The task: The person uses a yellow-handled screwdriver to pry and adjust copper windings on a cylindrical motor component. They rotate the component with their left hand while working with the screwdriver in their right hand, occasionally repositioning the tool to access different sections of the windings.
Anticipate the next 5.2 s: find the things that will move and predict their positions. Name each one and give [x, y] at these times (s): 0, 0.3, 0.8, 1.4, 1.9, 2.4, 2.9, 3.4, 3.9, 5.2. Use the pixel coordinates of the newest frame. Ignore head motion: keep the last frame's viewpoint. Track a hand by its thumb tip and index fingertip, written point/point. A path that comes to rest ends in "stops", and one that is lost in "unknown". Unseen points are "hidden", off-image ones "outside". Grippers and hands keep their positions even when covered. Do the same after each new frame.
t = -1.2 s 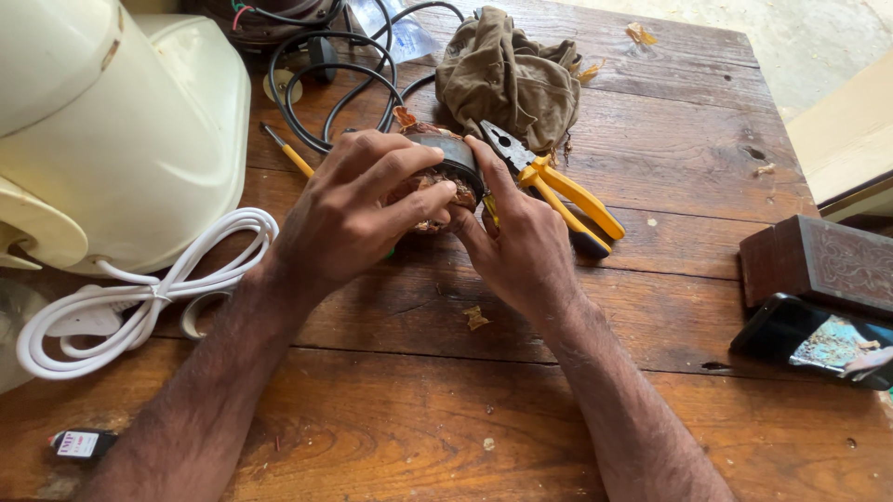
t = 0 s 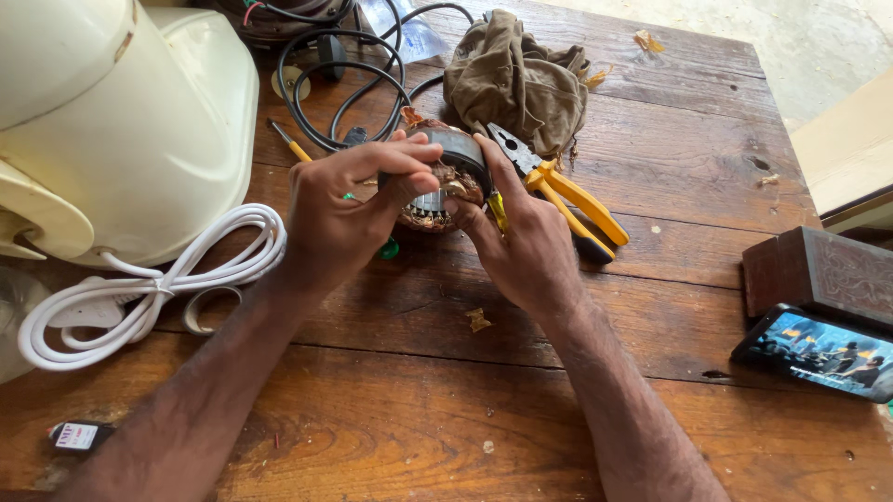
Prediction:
left hand: [433, 182]/[430, 175] [455, 196]/[411, 176] [443, 183]/[407, 217] [428, 173]/[400, 213] [426, 179]/[414, 224] [436, 178]/[409, 209] [435, 174]/[425, 211] [436, 177]/[423, 220] [437, 180]/[421, 219] [444, 181]/[428, 213]
right hand: [447, 205]/[482, 133] [452, 218]/[486, 147] [446, 215]/[491, 153] [431, 212]/[483, 145] [448, 208]/[498, 141] [448, 208]/[501, 141] [443, 210]/[496, 148] [449, 209]/[503, 144] stops

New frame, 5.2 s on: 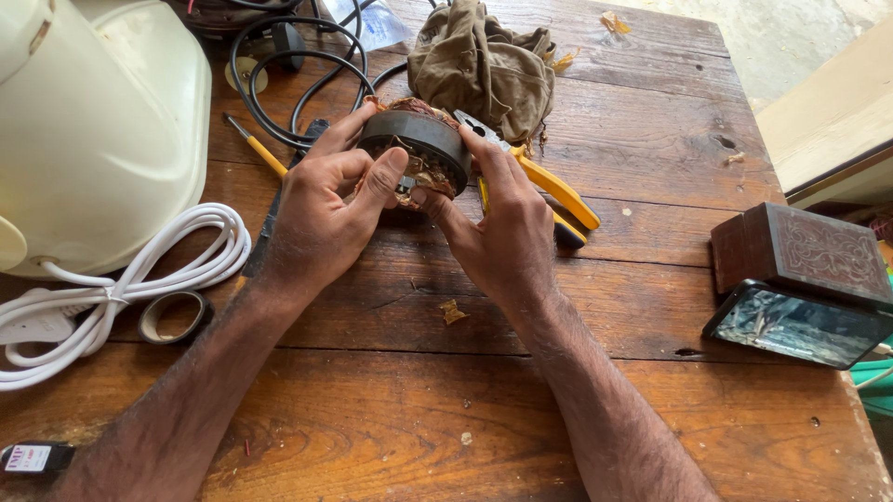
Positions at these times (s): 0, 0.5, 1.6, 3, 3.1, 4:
left hand: [402, 165]/[390, 200] [403, 174]/[387, 219] [401, 173]/[386, 222] [399, 161]/[383, 184] [400, 163]/[384, 185] [408, 171]/[391, 202]
right hand: [413, 196]/[463, 125] [421, 194]/[466, 125] [434, 195]/[481, 124] [425, 187]/[471, 123] stops

